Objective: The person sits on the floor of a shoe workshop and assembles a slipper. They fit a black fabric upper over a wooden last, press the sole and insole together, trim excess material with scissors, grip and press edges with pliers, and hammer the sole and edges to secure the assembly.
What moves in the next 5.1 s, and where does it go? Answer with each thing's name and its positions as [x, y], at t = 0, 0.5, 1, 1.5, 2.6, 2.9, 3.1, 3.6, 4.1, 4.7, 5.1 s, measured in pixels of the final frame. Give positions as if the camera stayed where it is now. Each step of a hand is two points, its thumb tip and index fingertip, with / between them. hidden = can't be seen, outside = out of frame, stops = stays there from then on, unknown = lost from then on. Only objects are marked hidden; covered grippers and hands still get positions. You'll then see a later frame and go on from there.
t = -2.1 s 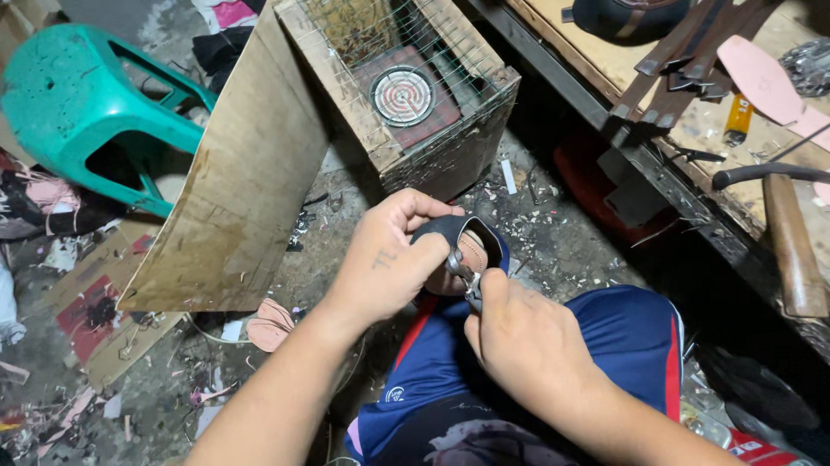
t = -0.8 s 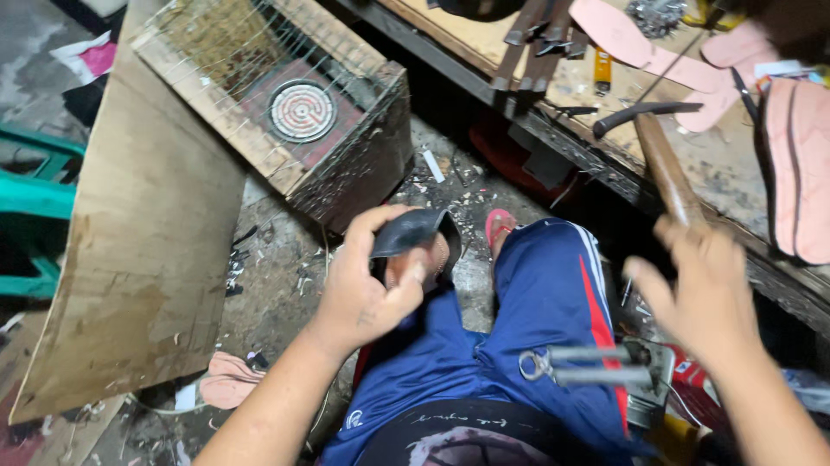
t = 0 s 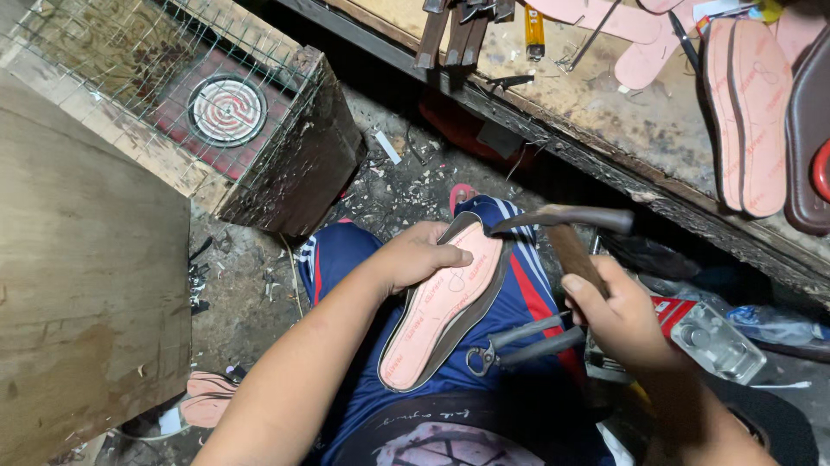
black slipper on wooden last with pink insole: [444, 303] [441, 304] [442, 306] [409, 304] [420, 313] [421, 322] [424, 322] [455, 332] [417, 279] [417, 316] [413, 313]
metal pliers with grey handles: [521, 346] [521, 346] [521, 346] [519, 399] outside outside outside outside [490, 434] [478, 427] [461, 408]
wooden-handled cobbler's hammer: [575, 259] [553, 266] [643, 139] [639, 161] stops
left hand: [467, 260]/[474, 256] [465, 260]/[473, 255] [457, 275]/[462, 258] [399, 273]/[408, 246] [370, 290]/[385, 277] [367, 291]/[383, 287] [375, 285]/[389, 278] [414, 301]/[483, 283] [463, 302]/[439, 247] [455, 339]/[456, 304] [449, 327]/[446, 295]
right hand: [572, 280]/[568, 271] [539, 282]/[559, 273] [641, 176]/[668, 137] [541, 411]/[519, 360] [461, 272]/[458, 260] [463, 271]/[458, 269] [462, 272]/[452, 266] [490, 283]/[472, 264] [503, 416]/[506, 375] [505, 366]/[508, 311] [488, 347]/[502, 317]

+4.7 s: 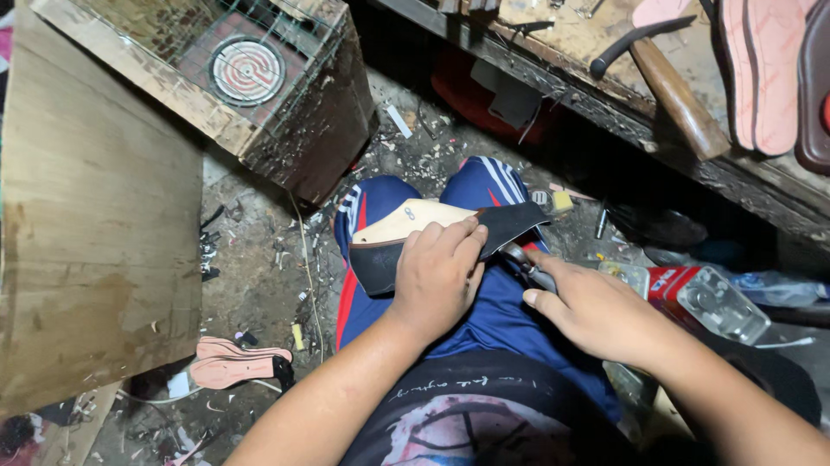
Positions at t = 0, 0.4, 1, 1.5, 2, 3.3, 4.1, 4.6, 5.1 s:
black slipper on wooden last with pink insole: [444, 241] [440, 237] [454, 190] [457, 208] [467, 202] [466, 192] [446, 192] [431, 213] [432, 220]
metal pliers with grey handles: [532, 271] [510, 263] [484, 171] [488, 216] [504, 201] [599, 285] [459, 233] [369, 280] [391, 281]
left hand: [480, 265]/[484, 227] [475, 252]/[474, 217] [461, 186]/[462, 151] [465, 207]/[474, 176] [476, 203]/[466, 187] [471, 220]/[468, 176] [418, 208]/[406, 183] [380, 268]/[384, 227] [390, 274]/[400, 235]
right hand: [529, 295]/[531, 247] [511, 280]/[524, 255] [486, 209]/[506, 197] [497, 256]/[517, 243] [504, 265]/[508, 223] [537, 267]/[519, 241] [436, 230]/[459, 215] [409, 283]/[418, 260] [434, 289]/[435, 262]

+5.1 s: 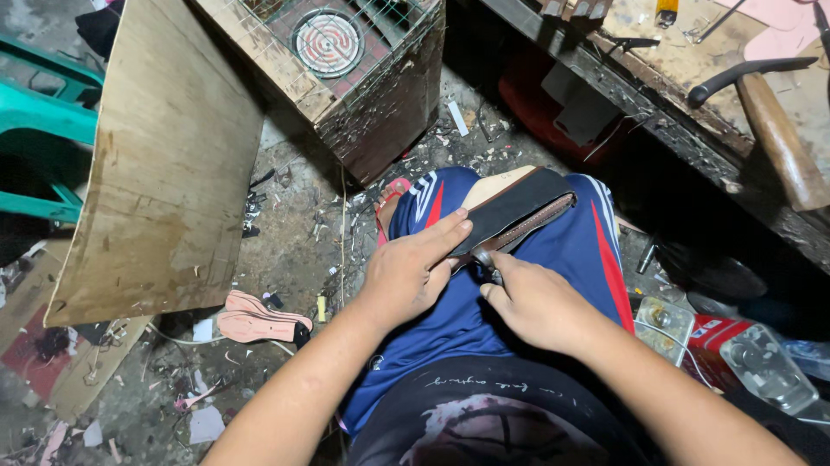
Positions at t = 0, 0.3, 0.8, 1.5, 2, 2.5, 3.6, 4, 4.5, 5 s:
black slipper on wooden last with pink insole: [503, 217] [496, 217] [493, 216] [493, 216] [443, 213] [451, 221] [448, 205] [495, 192] [526, 215] [515, 227]
metal pliers with grey handles: [492, 268] [475, 258] [463, 261] [462, 253] [506, 243] [499, 272] [523, 226] [576, 210] [614, 253] [599, 261]
left hand: [447, 264]/[467, 226] [437, 250]/[453, 214] [440, 246]/[454, 210] [442, 256]/[448, 203] [412, 227]/[404, 187] [458, 238]/[459, 189] [441, 199]/[443, 155] [498, 208]/[484, 153] [581, 221]/[578, 183] [560, 242]/[581, 195]
right hand: [487, 288]/[491, 262] [466, 268]/[480, 254] [475, 294]/[486, 274] [463, 271]/[475, 253] [486, 262]/[479, 233] [513, 286]/[471, 263] [500, 248]/[499, 230] [527, 209]/[553, 187] [600, 264]/[605, 252] [586, 271]/[604, 255]

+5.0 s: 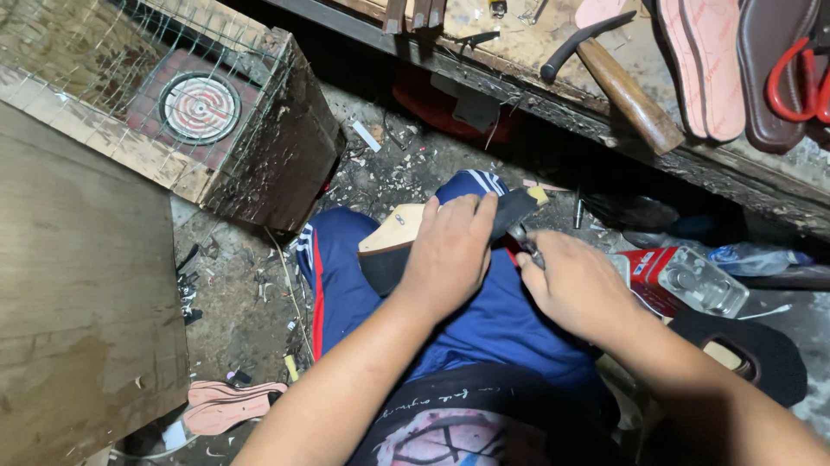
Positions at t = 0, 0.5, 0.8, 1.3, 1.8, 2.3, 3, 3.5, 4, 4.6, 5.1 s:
metal pliers with grey handles: [529, 247] [520, 223] [518, 232] [514, 230] [499, 234] [518, 230] [504, 234] [518, 237] [511, 235] [509, 227] [501, 231]
left hand: [488, 242]/[490, 194] [481, 229]/[485, 185] [486, 223]/[488, 182] [487, 232]/[490, 192] [480, 237]/[478, 196] [484, 230]/[484, 190] [482, 218]/[489, 187] [493, 236]/[490, 198] [489, 221]/[493, 195] stops
right hand: [521, 262]/[533, 240] [505, 236]/[506, 223] [512, 245]/[524, 227] [505, 242]/[519, 231] [503, 262]/[518, 248] [522, 250]/[523, 217] [507, 260]/[519, 245] [522, 255]/[528, 238] [511, 266]/[524, 249] [511, 256]/[523, 240] [509, 250]/[519, 237]

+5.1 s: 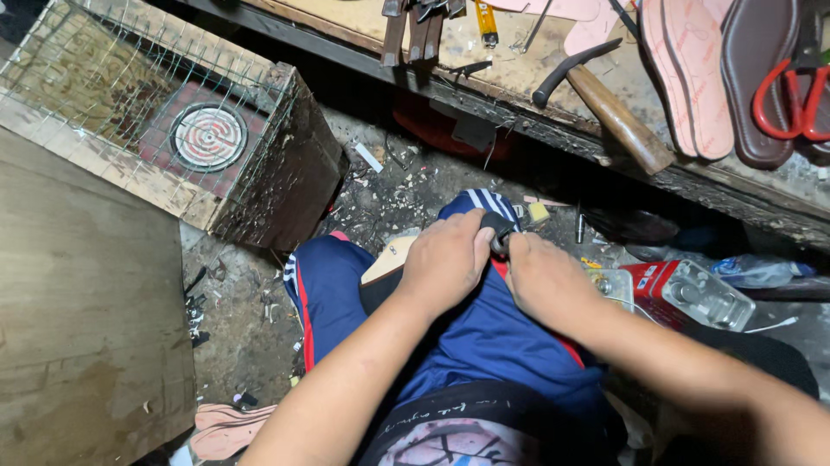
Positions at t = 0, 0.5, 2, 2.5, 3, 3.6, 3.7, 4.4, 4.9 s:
black slipper on wooden last with pink insole: [431, 261] [432, 265] [437, 264] [439, 265] [441, 268] [443, 264] [442, 264] [441, 257] [424, 282]
metal pliers with grey handles: [502, 247] [506, 250] [503, 253] [510, 261] [517, 258] [516, 258] [516, 261] [512, 360] [515, 342]
left hand: [489, 236]/[481, 219] [493, 236]/[477, 233] [490, 239]/[481, 227] [495, 247]/[486, 232] [493, 251]/[484, 235] [490, 247]/[484, 231] [491, 249]/[483, 231] [487, 245]/[475, 230] [402, 203]/[436, 206]
right hand: [511, 267]/[520, 253] [511, 265]/[524, 253] [510, 272]/[517, 260] [519, 274]/[531, 268] [510, 278]/[524, 268] [506, 280]/[519, 272] [503, 287]/[524, 289] [516, 331]/[533, 294] [601, 149]/[641, 128]

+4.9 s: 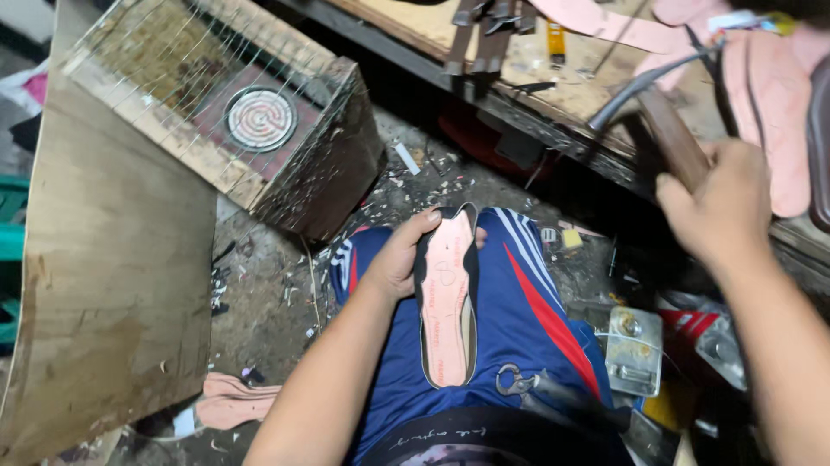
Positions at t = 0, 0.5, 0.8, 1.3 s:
wooden-handled cobbler's hammer: [672, 140] [500, 236] [549, 205] [495, 244]
left hand: [437, 212]/[471, 220] [429, 186]/[485, 217] [424, 186]/[484, 216] [421, 189]/[484, 216]
right hand: [657, 186]/[705, 169] [526, 264]/[541, 249] [511, 256]/[533, 244] [504, 284]/[534, 262]

